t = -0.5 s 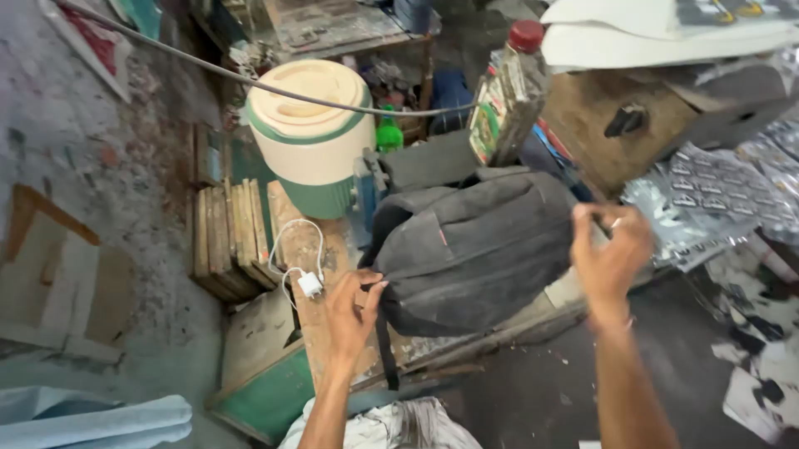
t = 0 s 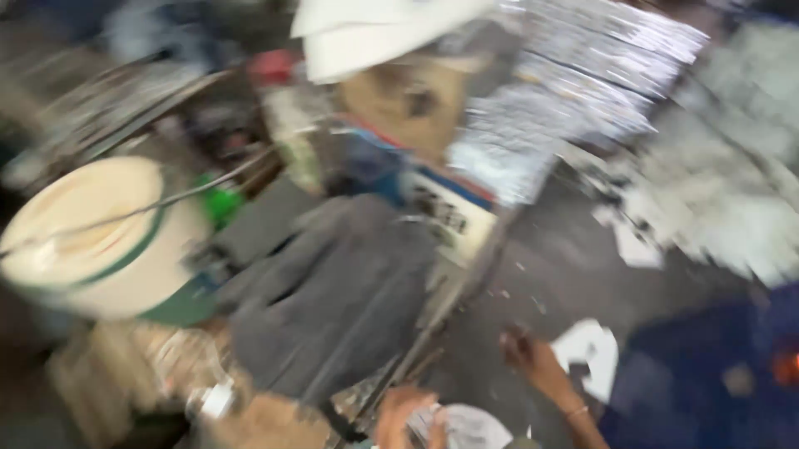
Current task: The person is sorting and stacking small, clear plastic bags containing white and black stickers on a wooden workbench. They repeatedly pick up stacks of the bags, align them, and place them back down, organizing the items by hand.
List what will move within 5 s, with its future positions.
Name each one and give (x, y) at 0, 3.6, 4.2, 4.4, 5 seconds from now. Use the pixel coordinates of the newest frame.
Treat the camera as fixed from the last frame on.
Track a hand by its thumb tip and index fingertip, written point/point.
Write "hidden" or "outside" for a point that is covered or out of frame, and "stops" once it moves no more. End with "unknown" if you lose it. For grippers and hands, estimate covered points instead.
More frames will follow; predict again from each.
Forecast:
left hand: (440, 408)/(429, 399) outside outside outside outside
right hand: (506, 342)/(509, 348) outside unknown

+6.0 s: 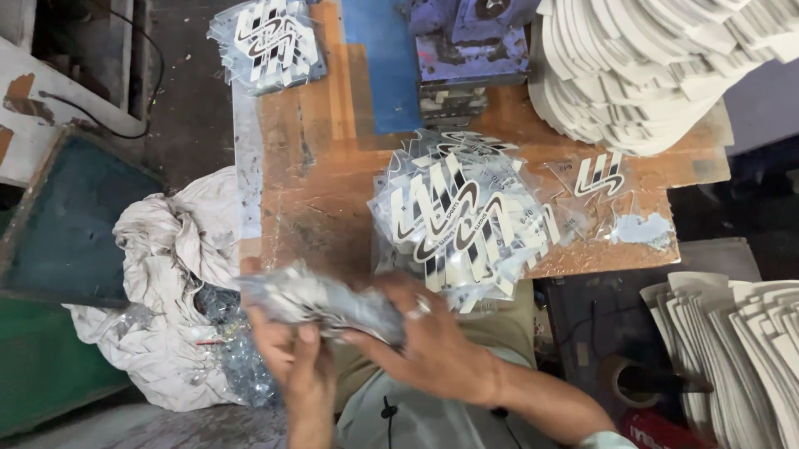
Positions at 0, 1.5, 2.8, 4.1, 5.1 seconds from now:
stack of clear sticker bags: (322, 306) (302, 240) (295, 233) (294, 263) (281, 40)
left hand: (316, 321)/(250, 266) (291, 252)/(266, 236) (292, 242)/(269, 227) (193, 302)/(196, 247) (261, 28)/(252, 18)
right hand: (349, 344)/(374, 291) (302, 257)/(319, 217) (313, 248)/(330, 221) (323, 258)/(330, 240) (556, 324)/(558, 297)

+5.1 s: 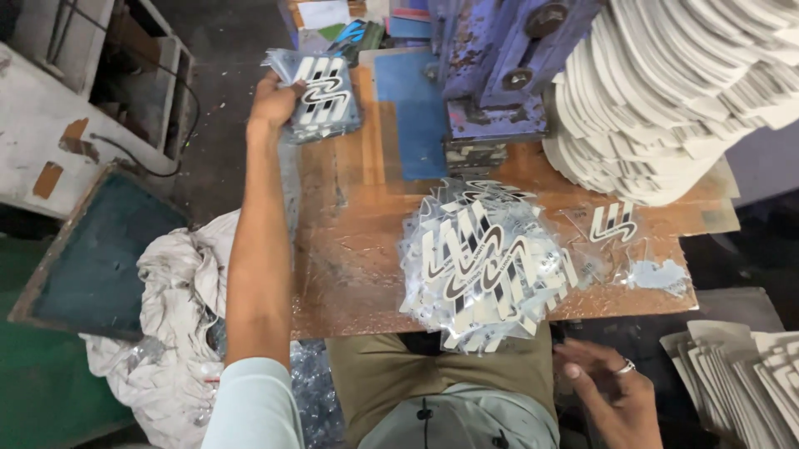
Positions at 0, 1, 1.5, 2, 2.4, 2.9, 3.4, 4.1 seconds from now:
loose pile of clear sticker bags: (481, 268) (487, 265) (470, 271) (396, 260) (398, 265) (398, 265) (398, 265) (409, 261)
single clear sticker bag: hidden hidden (426, 208) (341, 309) (340, 318) (321, 341) (418, 248) hidden
left hand: (303, 83)/(295, 74) (460, 198)/(445, 180) (415, 254)/(405, 232) (406, 335)/(395, 334) (371, 352)/(379, 338) (264, 350)/(275, 341) (379, 220)/(377, 196) (401, 300)/(347, 248)
right hand: (570, 371)/(571, 345) (535, 351)/(498, 320) (486, 340)/(497, 313) (454, 233)/(446, 213) (497, 237)/(491, 203) (535, 296)/(511, 289) (465, 255)/(487, 205) (424, 289)/(461, 236)

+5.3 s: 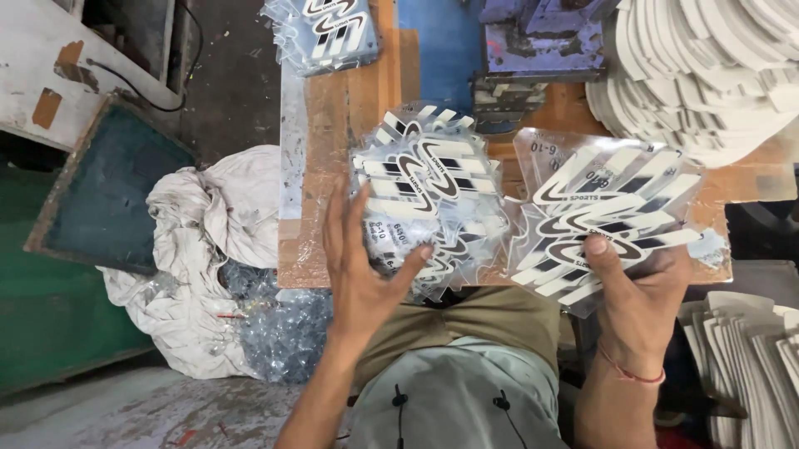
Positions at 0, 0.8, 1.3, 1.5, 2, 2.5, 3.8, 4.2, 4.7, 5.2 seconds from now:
loose pile of clear sticker bags: (431, 200) (422, 220) (419, 204) (420, 211) (412, 188) (405, 195) stops
stack of clear sticker bags: (602, 218) (419, 197) (442, 213) (533, 145) (424, 230) (399, 228) (588, 227) (612, 221) (606, 214) (599, 211)
left hand: (427, 250)/(367, 187) (415, 259)/(326, 179) (418, 257)/(331, 181) (416, 257)/(342, 185) (406, 252)/(324, 202) (411, 250)/(321, 214) (575, 242)/(553, 198) (602, 247)/(573, 182) (586, 232)/(568, 187) (583, 229)/(561, 190)
right hand: (594, 239)/(622, 211) (429, 211)/(424, 135) (468, 197)/(481, 165) (556, 168)/(561, 142) (458, 223)/(424, 164) (422, 239)/(399, 140) (590, 246)/(658, 206) (595, 255)/(631, 228) (590, 244)/(662, 199) (584, 235)/(618, 200)

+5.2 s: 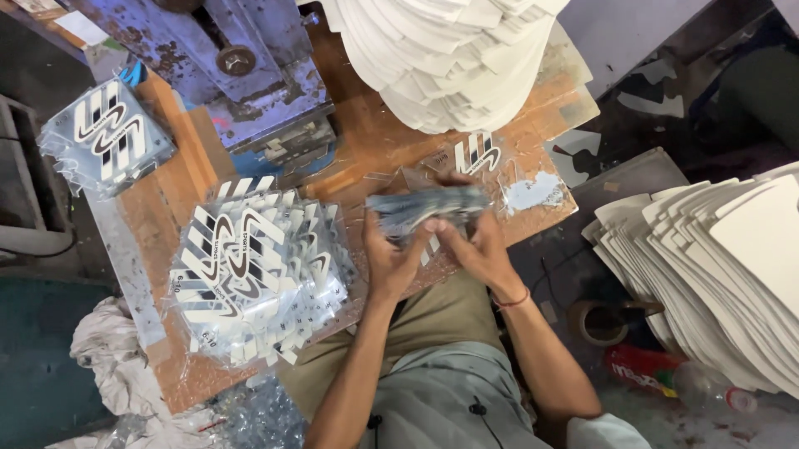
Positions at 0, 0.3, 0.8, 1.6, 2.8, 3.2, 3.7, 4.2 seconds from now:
loose pile of clear sticker bags: (258, 272) (258, 272) (258, 272) (258, 272) (244, 299) (218, 319) (198, 335) (226, 376)
stack of clear sticker bags: (427, 208) (418, 211) (447, 250) (141, 109) (92, 159) stops
stack of clear sticker bags: hidden hidden hidden hidden (263, 274) (251, 306) (235, 302) (410, 256)
left hand: (431, 225)/(401, 196) (428, 223)/(399, 194) (412, 278)/(382, 253) (114, 111)/(75, 110) (255, 332)/(182, 312) (262, 346)/(193, 324) (260, 352)/(187, 339) (243, 364)/(164, 360)
right hand: (439, 228)/(452, 183) (443, 225)/(457, 187) (463, 255)/(462, 241) (439, 285)/(439, 239) (268, 292)/(265, 192) (249, 332)/(235, 231) (225, 320)/(214, 253) (428, 247)/(439, 200)

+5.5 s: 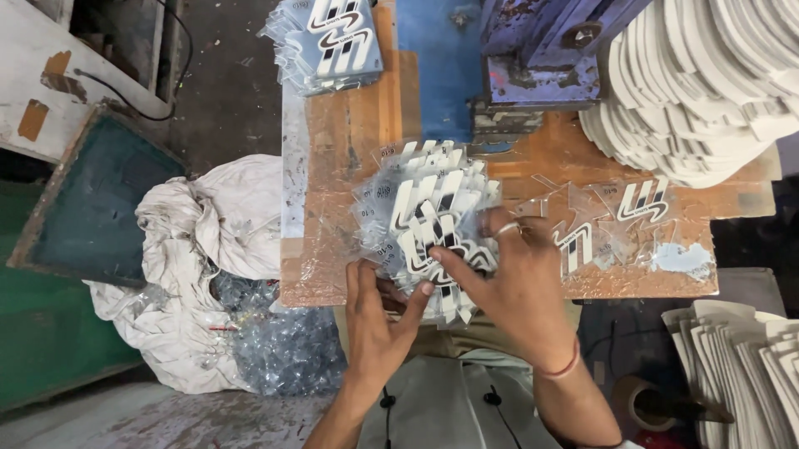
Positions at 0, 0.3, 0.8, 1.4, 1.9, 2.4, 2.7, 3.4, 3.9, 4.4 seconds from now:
stack of clear sticker bags: (424, 224) (427, 216) (425, 199) (418, 181) (414, 171) (413, 163) (422, 176) (414, 173) (429, 174) (342, 19)
left hand: (428, 285)/(385, 259) (409, 282)/(361, 241) (423, 227)/(395, 201) (417, 217)/(392, 185) (410, 197)/(381, 174) (423, 181)/(393, 154) (437, 204)/(395, 157) (415, 208)/(388, 171) (406, 197)/(384, 168) (336, 10)/(305, 15)
right hand: (437, 250)/(482, 230) (448, 263)/(467, 195) (440, 225)/(460, 195) (446, 223)/(463, 193) (448, 215)/(483, 152) (446, 190)/(454, 157) (455, 207)/(469, 162) (462, 202)/(480, 160) (473, 216)/(487, 190) (597, 295)/(604, 281)

